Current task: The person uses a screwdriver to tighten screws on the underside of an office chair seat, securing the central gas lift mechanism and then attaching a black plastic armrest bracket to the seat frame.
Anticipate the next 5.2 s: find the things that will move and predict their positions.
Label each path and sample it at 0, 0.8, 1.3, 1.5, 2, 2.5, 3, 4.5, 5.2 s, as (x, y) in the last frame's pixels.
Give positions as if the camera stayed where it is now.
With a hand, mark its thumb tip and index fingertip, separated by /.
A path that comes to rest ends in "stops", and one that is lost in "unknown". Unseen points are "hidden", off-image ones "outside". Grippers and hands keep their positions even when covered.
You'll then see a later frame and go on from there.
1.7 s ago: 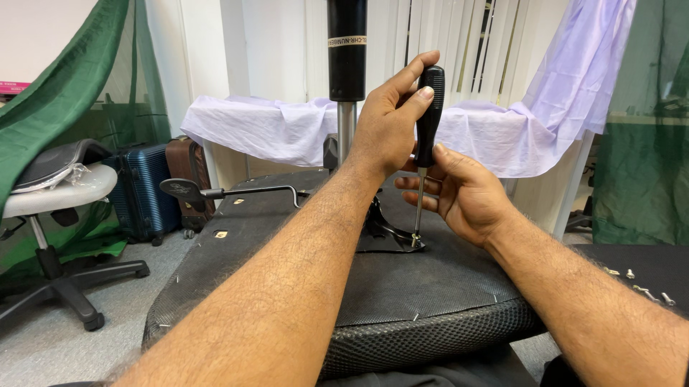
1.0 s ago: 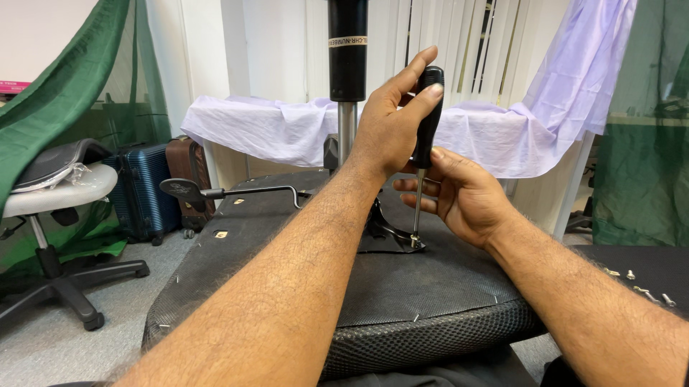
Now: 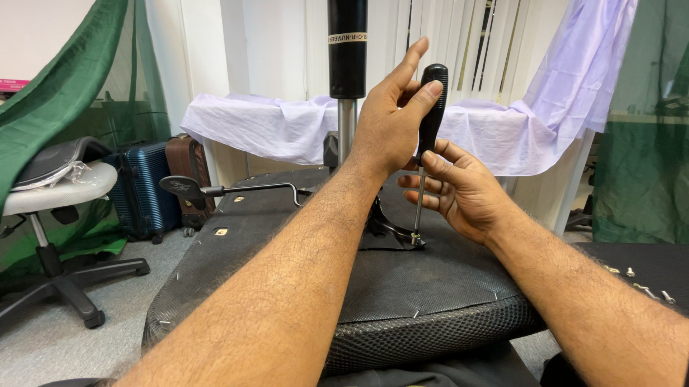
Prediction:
black-handled screwdriver: (426, 148) (426, 148) (426, 149) (427, 148) (429, 151) (427, 151) (430, 155) (427, 156) (436, 160)
left hand: (439, 85)/(429, 44) (449, 91)/(438, 54) (441, 88)/(444, 54) (454, 93)/(443, 57) (458, 99)/(452, 66) (432, 95)/(433, 56) (452, 104)/(444, 63) (431, 100)/(437, 70) (442, 110)/(449, 75)
right hand: (430, 150)/(416, 148) (428, 151)/(409, 152) (439, 145)/(414, 150) (431, 152)/(415, 155) (423, 159)/(424, 163) (421, 156)/(412, 157) (444, 141)/(415, 151) (437, 152)/(421, 158) (423, 162)/(424, 161)

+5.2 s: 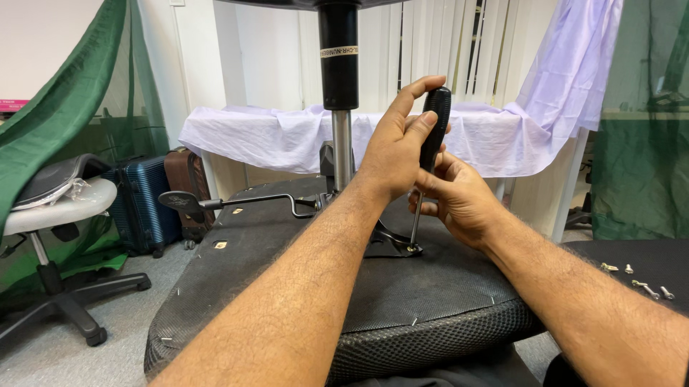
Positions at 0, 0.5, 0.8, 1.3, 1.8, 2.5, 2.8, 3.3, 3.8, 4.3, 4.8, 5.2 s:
black-handled screwdriver: (426, 163) (423, 165) (417, 164) (435, 166) (420, 164) (410, 162) (417, 161) (427, 160) (425, 161) (417, 161) stops
left hand: (428, 115)/(434, 79) (442, 113)/(433, 81) (421, 108)/(429, 79) (437, 114)/(453, 84) (423, 107)/(422, 75) (416, 109)/(415, 91) (438, 109)/(424, 80) (451, 116)/(437, 80) (445, 114)/(440, 81) (424, 104)/(421, 71) (428, 96)/(440, 78) (432, 96)/(440, 85)
right hand: (413, 166)/(415, 164) (407, 177)/(413, 168) (433, 156)/(404, 162) (409, 183)/(413, 167) (407, 174)/(407, 160) (406, 175)/(401, 169) (421, 163)/(401, 165) (409, 170)/(406, 157) (409, 173)/(406, 164) (430, 153)/(408, 152) (413, 166)/(405, 158) (410, 170)/(411, 171)

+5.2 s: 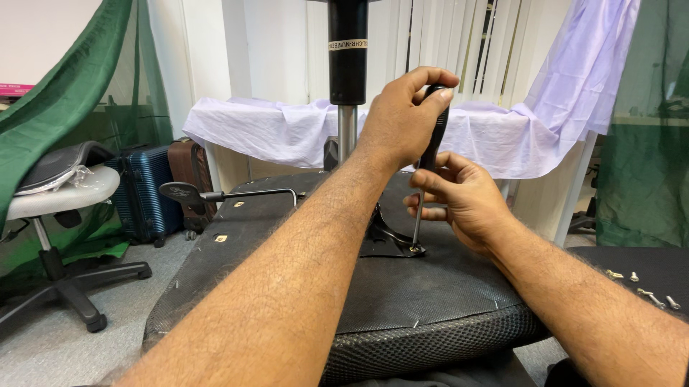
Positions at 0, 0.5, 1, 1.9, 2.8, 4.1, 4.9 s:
left hand: (445, 94)/(454, 84) (452, 111)/(445, 84) (453, 114)/(452, 78) (443, 103)/(445, 80) (442, 113)/(439, 75) (450, 108)/(434, 80) (446, 98)/(446, 76)
right hand: (419, 170)/(419, 170) (420, 168)/(415, 161) (422, 165)/(413, 161) (438, 159)/(408, 154) (418, 170)/(416, 156) (418, 173)/(413, 167) (433, 153)/(419, 165)

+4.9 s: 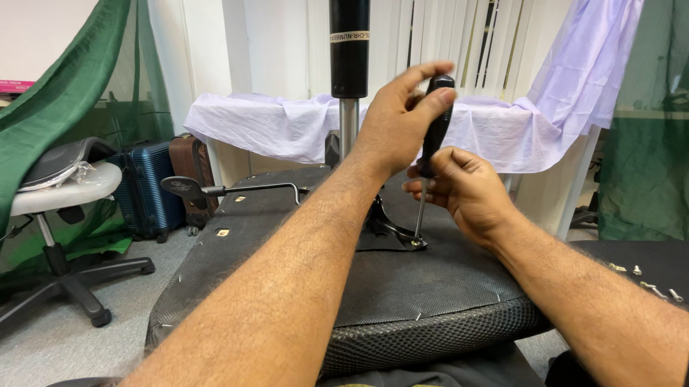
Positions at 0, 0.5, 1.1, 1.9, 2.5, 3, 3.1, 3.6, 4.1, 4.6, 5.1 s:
black-handled screwdriver: (430, 154) (427, 158) (426, 154) (425, 154) (424, 154) (413, 128) (391, 117) (365, 171) (415, 141) (421, 149) (422, 153)
left hand: (450, 93)/(450, 71) (443, 95)/(446, 75) (436, 98)/(439, 73) (428, 93)/(439, 68) (429, 90)/(439, 74) (409, 47)/(410, 34) (383, 36)/(392, 27) (400, 103)/(407, 122) (413, 79)/(398, 55) (437, 87)/(424, 58) (438, 94)/(427, 65)
right hand: (436, 148)/(422, 161) (417, 171)/(428, 164) (421, 162)/(417, 155) (445, 143)/(413, 147) (415, 168)/(419, 160) (457, 134)/(418, 138) (458, 140)/(422, 148) (408, 236)/(404, 221) (414, 184)/(407, 163) (411, 188)/(403, 175) (408, 189)/(403, 182)

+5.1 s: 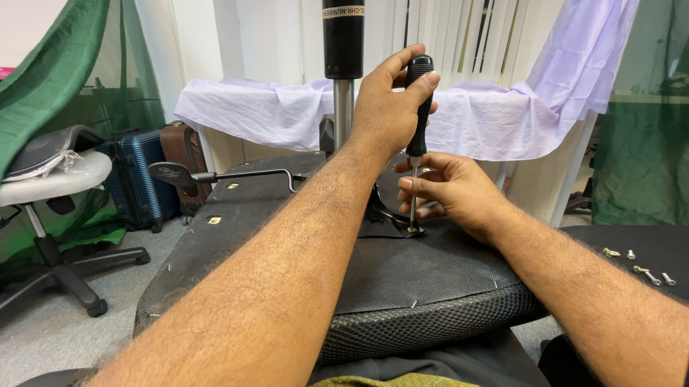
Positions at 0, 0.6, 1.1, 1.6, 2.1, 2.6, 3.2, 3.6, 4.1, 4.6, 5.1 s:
black-handled screwdriver: (417, 141) (415, 138) (417, 140) (416, 142) (412, 110) (354, 198) (357, 210) (361, 211) (364, 209) (327, 179) (296, 180)
silver bolt: (668, 278) (668, 278) (668, 278) (668, 278) (668, 278) (668, 278) (668, 278) (668, 278) (668, 278) (661, 280) (678, 293)
left hand: (432, 79)/(421, 49) (435, 78)/(426, 54) (426, 76)/(427, 51) (422, 77)/(428, 51) (406, 51)/(391, 7) (391, 171)/(401, 154) (393, 189)/(404, 171) (397, 191)/(408, 172) (399, 190)/(410, 171) (357, 135)/(375, 121) (328, 126)/(337, 122)
right hand: (403, 178)/(398, 171) (420, 143)/(406, 148) (426, 142)/(405, 140) (429, 149)/(411, 140) (456, 123)/(426, 124) (444, 159)/(430, 163) (645, 257)/(642, 240) (670, 297)/(675, 284) (677, 302)/(680, 276) (682, 298)/(670, 281) (685, 291)/(680, 286)

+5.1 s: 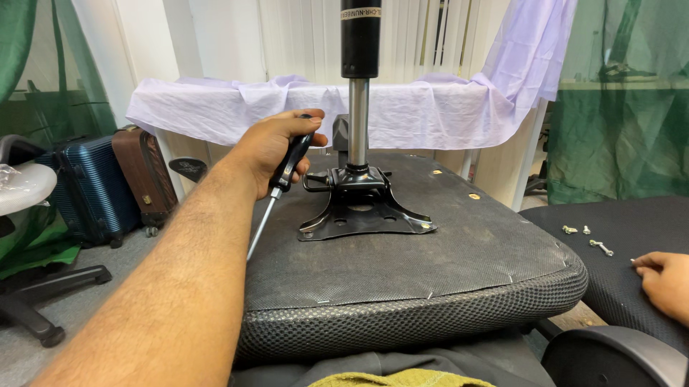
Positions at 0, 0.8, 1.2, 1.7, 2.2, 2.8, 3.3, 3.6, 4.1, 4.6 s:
black-handled screwdriver: (282, 181) (269, 201) (271, 219) (259, 190) (192, 222) (94, 290) (115, 267) (156, 240) (176, 219) (170, 208)
black office chair seat: (375, 256) (375, 256) (375, 256) (335, 274) (328, 285) (288, 290) (290, 272) (326, 253) (350, 236) (329, 247)
gas lift with black mounting plate: (358, 101) (358, 101) (358, 101) (304, 114) (222, 134) (123, 170) (140, 150) (187, 127) (213, 113) (230, 114)
black plastic loop armrest: hidden hidden hidden hidden hidden (465, 203) (465, 203) (600, 172) (626, 98) (589, 148)
left hand: (314, 123)/(321, 118) (308, 156)/(307, 151) (330, 181)/(305, 153) (318, 152)/(297, 117) (237, 164)/(225, 152) (126, 206)/(142, 201) (142, 188)/(153, 180) (177, 164)/(182, 155) (194, 145)/(192, 137) (206, 138)/(191, 98)
right hand: (634, 261)/(629, 257) (643, 256)/(638, 247) (572, 190)/(560, 197) (477, 264)/(490, 232) (462, 249)/(447, 217) (471, 223)/(474, 214) (533, 266)/(514, 235) (528, 262)/(515, 240) (530, 248)/(527, 232) (523, 176)/(538, 160)

